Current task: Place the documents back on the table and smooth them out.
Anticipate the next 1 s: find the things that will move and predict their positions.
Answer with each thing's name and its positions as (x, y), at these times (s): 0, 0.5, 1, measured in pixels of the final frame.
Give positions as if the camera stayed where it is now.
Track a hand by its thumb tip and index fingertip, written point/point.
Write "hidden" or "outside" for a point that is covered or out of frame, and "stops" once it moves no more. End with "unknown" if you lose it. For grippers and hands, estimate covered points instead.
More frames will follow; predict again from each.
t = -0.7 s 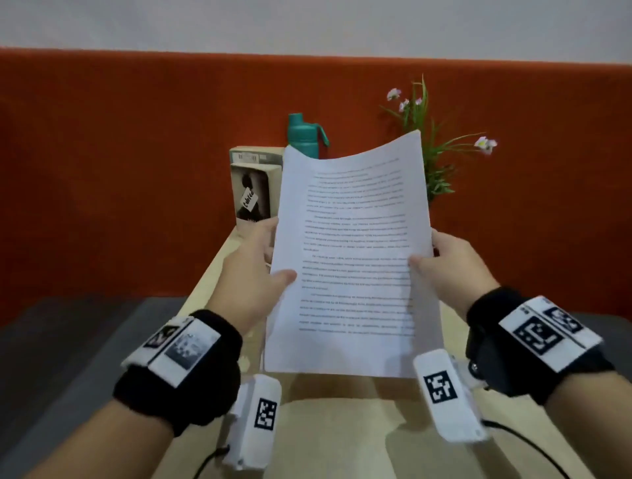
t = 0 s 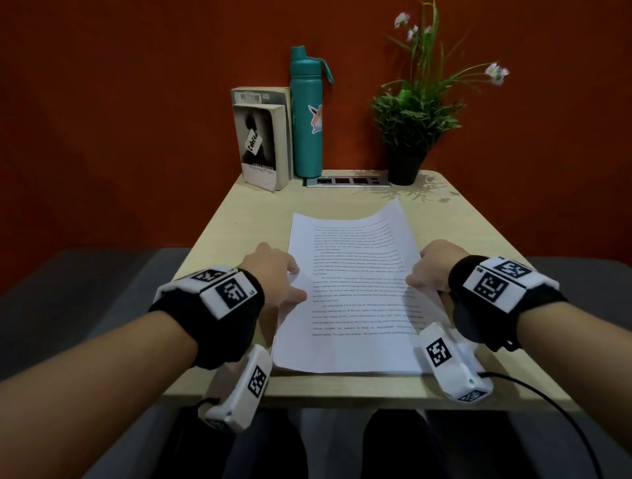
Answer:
left hand: (311, 294)/(296, 270) (343, 300)/(342, 254) (329, 326)/(341, 285)
right hand: (415, 279)/(422, 280) (355, 298)/(357, 259) (347, 304)/(346, 272)

